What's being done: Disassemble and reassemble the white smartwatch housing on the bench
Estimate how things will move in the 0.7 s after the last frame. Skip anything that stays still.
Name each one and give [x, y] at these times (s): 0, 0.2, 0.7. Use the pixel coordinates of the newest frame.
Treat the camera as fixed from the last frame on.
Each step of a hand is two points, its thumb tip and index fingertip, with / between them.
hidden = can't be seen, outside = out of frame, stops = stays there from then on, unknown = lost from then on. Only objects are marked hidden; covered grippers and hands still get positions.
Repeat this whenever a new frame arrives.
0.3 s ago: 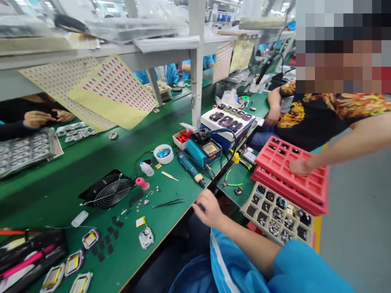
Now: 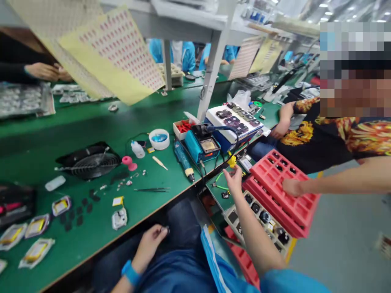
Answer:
small square watch screen module: [166, 230] [178, 213] [157, 224]
left hand: [172, 232]/[166, 239] [182, 211]/[178, 211] [161, 216]/[161, 218]

